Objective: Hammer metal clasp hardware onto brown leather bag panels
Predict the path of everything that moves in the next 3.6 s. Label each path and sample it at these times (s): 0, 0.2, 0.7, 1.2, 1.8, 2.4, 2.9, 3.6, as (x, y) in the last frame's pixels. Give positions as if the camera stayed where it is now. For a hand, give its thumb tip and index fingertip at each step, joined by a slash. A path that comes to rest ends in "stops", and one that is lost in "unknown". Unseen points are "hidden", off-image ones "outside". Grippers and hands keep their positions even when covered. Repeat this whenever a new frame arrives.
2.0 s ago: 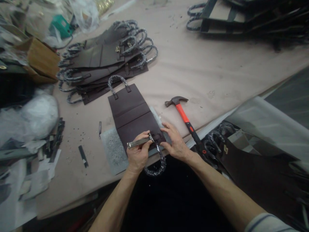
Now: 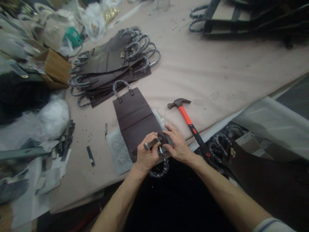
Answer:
red and black claw hammer: (191, 126) (191, 126) (189, 123) (190, 127) (188, 126) (188, 126) (188, 126) (196, 140)
two-pronged metal punch: (152, 144) (156, 141) (156, 140) (152, 145) (155, 152) (151, 149) (151, 143) (159, 136)
right hand: (163, 144)/(162, 132) (170, 139)/(168, 130) (191, 128)/(189, 121) (184, 128)/(185, 125) (158, 133)/(160, 131) (161, 132)/(159, 131) (163, 132)/(159, 130) (187, 138)/(187, 137)

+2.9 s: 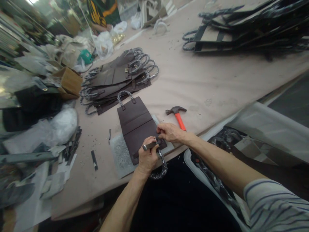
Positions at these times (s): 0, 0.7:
red and black claw hammer: (184, 130) (191, 141)
two-pronged metal punch: (150, 145) (157, 138)
right hand: (161, 136)/(158, 134) (183, 140)/(183, 139)

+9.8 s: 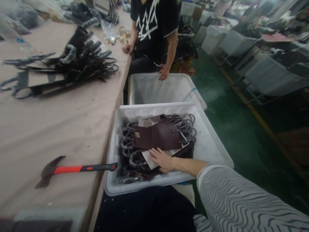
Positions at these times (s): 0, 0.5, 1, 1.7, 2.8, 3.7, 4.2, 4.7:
right hand: (159, 170)/(147, 156) (149, 164)/(136, 154) (69, 215)/(56, 210) outside outside outside outside outside

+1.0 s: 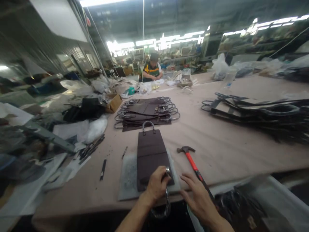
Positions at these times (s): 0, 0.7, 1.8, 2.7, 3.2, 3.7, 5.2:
two-pronged metal punch: (167, 172) hidden (110, 162) stops
flat black notched chisel: (103, 169) (103, 169) (103, 169) (103, 169) (103, 169) (98, 168) (142, 177)
right hand: (183, 191)/(181, 178) (165, 185)/(164, 172) (165, 182)/(164, 184) (156, 181)/(155, 173) stops

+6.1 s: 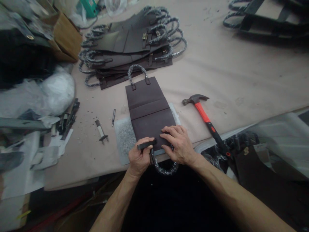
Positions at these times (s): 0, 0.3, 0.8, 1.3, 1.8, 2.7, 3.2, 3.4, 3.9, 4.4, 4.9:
red and black claw hammer: (209, 122) (209, 122) (210, 123) (211, 129) (205, 174) (207, 125) (203, 125) stops
flat black notched chisel: (146, 144) (151, 142) (153, 141) (153, 140) (153, 140) (153, 141) (152, 143) (150, 144) (151, 142) (152, 143) (157, 142)
left hand: (150, 144)/(151, 140) (153, 142)/(156, 139) (155, 142)/(157, 140) (154, 143)/(156, 141) (155, 143)/(156, 140) (155, 144)/(157, 140) (156, 144)/(157, 141) (154, 142)/(155, 140) (155, 142)/(155, 140) (157, 141)/(158, 139) (160, 141)/(162, 139)
right hand: (163, 145)/(160, 136) (163, 145)/(161, 137) (204, 127)/(206, 119) (202, 132)/(201, 137) (209, 183)/(209, 184) (202, 123)/(201, 123) (163, 147)/(161, 135) stops

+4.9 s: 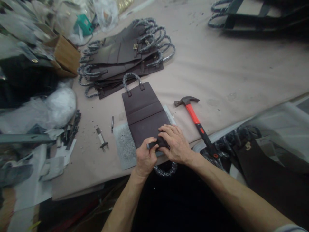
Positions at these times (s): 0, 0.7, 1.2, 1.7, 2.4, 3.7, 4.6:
red and black claw hammer: (198, 124) (199, 127) (204, 164) (202, 176) (199, 126) (193, 127) (193, 127)
flat black notched chisel: (153, 144) (155, 141) (156, 140) (156, 141) (153, 141) (110, 149) (110, 149)
thin metal hole punch: (113, 124) (113, 124) (113, 124) (113, 124) (113, 124) (112, 122) (143, 139)
left hand: (155, 143)/(157, 140) (156, 143)/(158, 142) (156, 144)/(158, 142) (156, 143)/(158, 141) (156, 144)/(158, 139) (110, 127)/(109, 129) (143, 138)/(145, 138)
right hand: (160, 147)/(158, 137) (195, 127)/(194, 122) (191, 165)/(200, 164) (193, 175)/(205, 179) (191, 123)/(193, 124) (159, 143)/(155, 130) (159, 146)/(155, 131)

